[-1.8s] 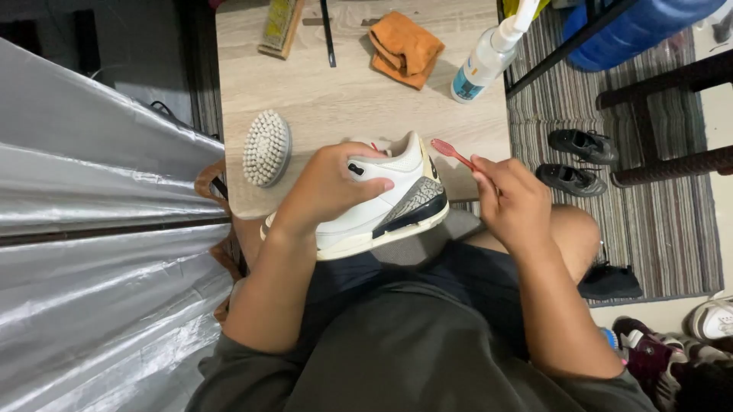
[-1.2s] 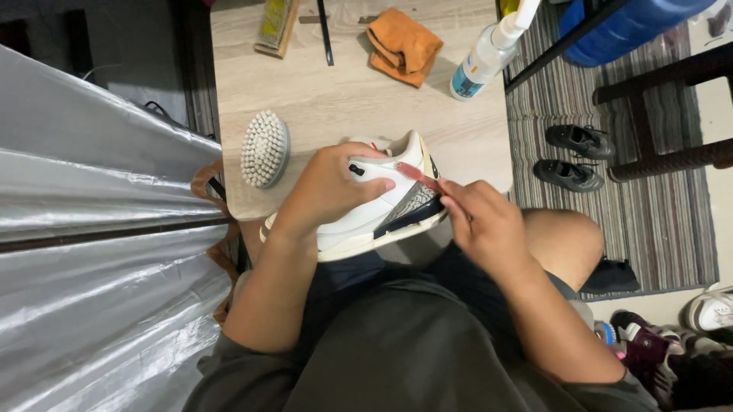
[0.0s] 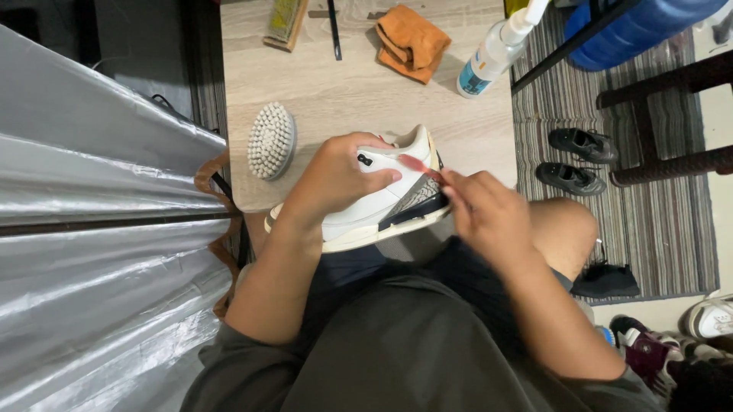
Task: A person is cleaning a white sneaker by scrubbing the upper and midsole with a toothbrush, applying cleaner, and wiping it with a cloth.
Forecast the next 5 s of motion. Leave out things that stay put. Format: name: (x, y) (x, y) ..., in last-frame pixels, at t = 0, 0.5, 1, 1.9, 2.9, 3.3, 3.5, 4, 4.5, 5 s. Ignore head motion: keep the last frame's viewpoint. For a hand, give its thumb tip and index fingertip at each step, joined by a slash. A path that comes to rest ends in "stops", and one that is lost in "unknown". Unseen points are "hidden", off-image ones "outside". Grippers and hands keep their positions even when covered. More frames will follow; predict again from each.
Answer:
red toothbrush: (438, 176) (428, 169) (420, 169) (463, 171) (464, 165) (452, 163) (462, 162) (468, 162) (470, 164) (450, 168)
left hand: (395, 175)/(395, 150) (395, 178)/(395, 150) (397, 180)/(397, 150) (394, 174)/(402, 146) (390, 160)/(401, 143) (383, 153)/(401, 145) stops
right hand: (449, 188)/(445, 176) (444, 176)/(440, 168) (436, 174)/(432, 168) (475, 178)/(470, 170) (473, 175)/(468, 165) (465, 174)/(459, 163) (472, 174)/(467, 162) (478, 174)/(472, 162) (478, 176)/(476, 166) (455, 178)/(451, 169)

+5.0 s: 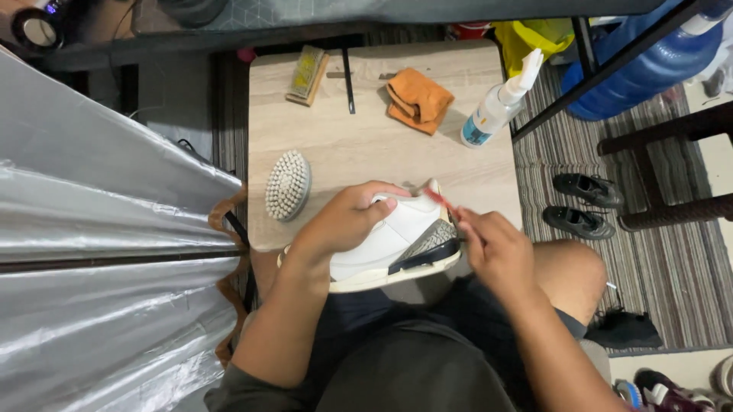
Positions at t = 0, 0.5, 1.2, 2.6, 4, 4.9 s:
white sneaker: (378, 243) (378, 242) (378, 242) (381, 248) (370, 207) (360, 202)
red toothbrush: (454, 213) (455, 217) (466, 219) (499, 199) (442, 211) (446, 198)
left hand: (394, 200)/(408, 191) (391, 196)/(408, 189) (394, 196)/(408, 187) (394, 208)/(409, 197) (419, 154)/(414, 175) (411, 170)/(409, 176)
right hand: (459, 222)/(454, 213) (462, 229)/(459, 218) (472, 233)/(470, 221) (504, 215)/(505, 196) (443, 232)/(443, 200) (446, 217)/(449, 203)

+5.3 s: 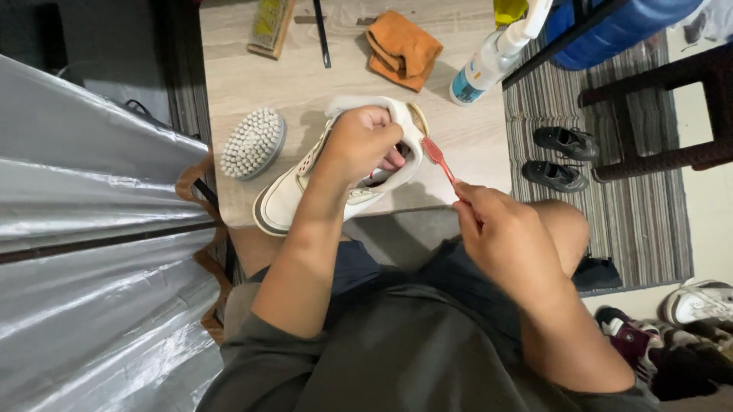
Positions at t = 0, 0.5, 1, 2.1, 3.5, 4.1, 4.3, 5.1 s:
white sneaker: (344, 169) (343, 169) (347, 169) (355, 169) (354, 170) (362, 169) (350, 171) (290, 155)
red toothbrush: (449, 177) (438, 156) (437, 164) (432, 160) (450, 191) (459, 148) (461, 142) hidden
left hand: (404, 133)/(403, 139) (400, 130)/(407, 133) (399, 129)/(404, 134) (396, 128)/(399, 133) (396, 129)/(401, 134) (373, 134)/(378, 141) (320, 147)/(332, 153) (200, 174)/(228, 165)
right hand: (450, 202)/(452, 191) (439, 173)/(438, 164) (439, 186)/(439, 174) (437, 183)/(439, 177) (457, 215)/(455, 205) (467, 179)/(465, 161) (448, 169)/(451, 145) (397, 57)/(411, 57)

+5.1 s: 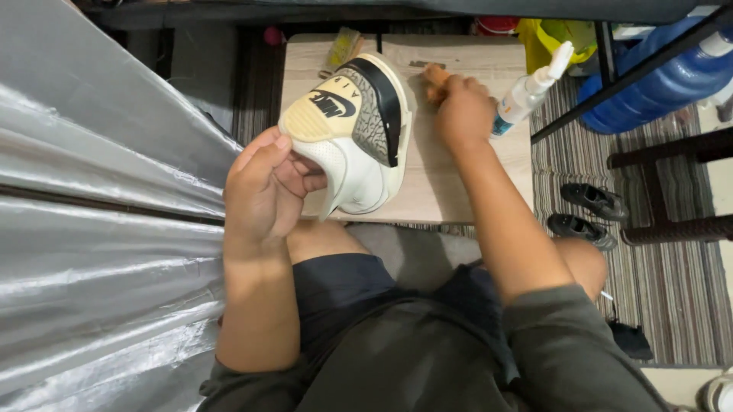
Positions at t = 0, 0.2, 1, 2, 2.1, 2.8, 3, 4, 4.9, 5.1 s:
white sneaker: (353, 137) (353, 134) (390, 183) (377, 202) (376, 202) (381, 198) (380, 193) (384, 193) (386, 197) (380, 199)
orange cloth: (436, 81) (455, 82) (404, 189) (428, 136) (428, 136) (429, 135) (429, 145) (426, 157) stops
left hand: (287, 140)/(307, 139) (292, 134)/(315, 122) (374, 145)/(388, 156) (407, 173)/(416, 128) (402, 171)/(415, 128) (401, 168)/(417, 125) (398, 164)/(410, 124) (400, 171)/(410, 132) (408, 181)/(416, 136) (393, 174)/(409, 130)
right hand: (439, 92)/(451, 94) (458, 108)/(458, 99) (407, 214)/(416, 157) (419, 151)/(426, 130) (419, 153)/(426, 127) (431, 159)/(419, 125) (430, 169)/(418, 135) (422, 169)/(411, 159) (417, 179)/(412, 164) (418, 173)/(416, 160)

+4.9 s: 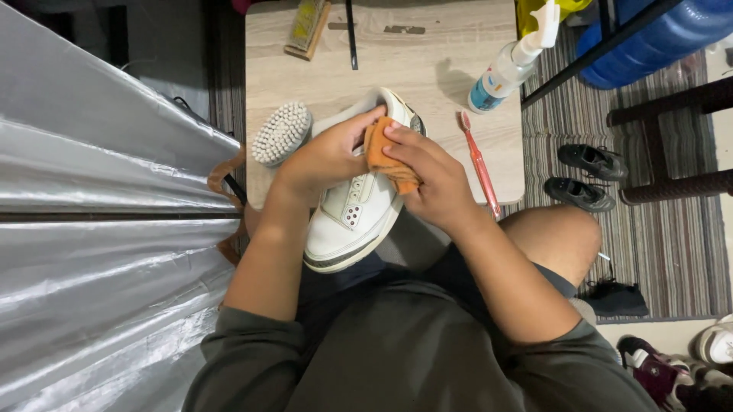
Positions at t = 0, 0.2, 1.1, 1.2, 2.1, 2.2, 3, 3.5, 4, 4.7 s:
white sneaker: (359, 187) (355, 186) (356, 197) (358, 197) (356, 199) (358, 198) (350, 203) (354, 201) (363, 201) (364, 204)
orange cloth: (389, 154) (394, 148) (405, 158) (408, 163) (418, 147) (422, 145) (384, 145) (399, 146) (424, 125) (424, 126)
left hand: (380, 167)/(388, 116) (367, 158)/(381, 108) (350, 174)/(379, 134) (352, 178)/(382, 137) (378, 178)/(387, 132) (381, 178)/(391, 130) (389, 167)/(397, 126) (384, 168)/(392, 126) (385, 176)/(396, 133) (386, 174)/(398, 136)
right hand: (388, 167)/(382, 150) (390, 158)/(387, 144) (416, 178)/(410, 165) (410, 195)/(412, 167) (420, 164)/(407, 154) (424, 161)/(408, 148) (386, 161)/(367, 156) (403, 163)/(384, 158) (421, 137)/(411, 130) (421, 140)/(409, 130)

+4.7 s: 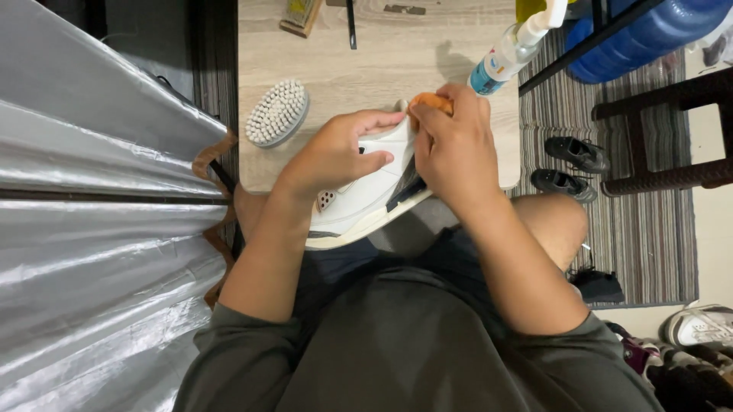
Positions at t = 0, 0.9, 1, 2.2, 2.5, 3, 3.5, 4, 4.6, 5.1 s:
white sneaker: (366, 185) (363, 183) (363, 183) (367, 181) (364, 181) (374, 183) (389, 152) (377, 169) (356, 166) (351, 162)
orange cloth: (429, 106) (409, 111) (408, 111) (420, 116) (403, 119) (440, 113) (491, 134) (462, 141) (439, 131) (424, 129)
left hand: (390, 155)/(402, 117) (384, 146)/(390, 96) (385, 150)/(391, 95) (376, 154)/(382, 82) (385, 148)/(390, 77) (390, 162)/(396, 87) (400, 167)/(415, 100) (413, 167)/(431, 110) (398, 154)/(407, 112) (393, 146)/(403, 114)
right hand: (426, 121)/(414, 110) (409, 127)/(398, 120) (407, 129)/(396, 124) (417, 127)/(407, 125) (397, 140)/(387, 134) (453, 118)/(441, 108) (494, 135)/(496, 108) (442, 149)/(448, 125) (432, 136)/(420, 128) (414, 134)/(407, 125)

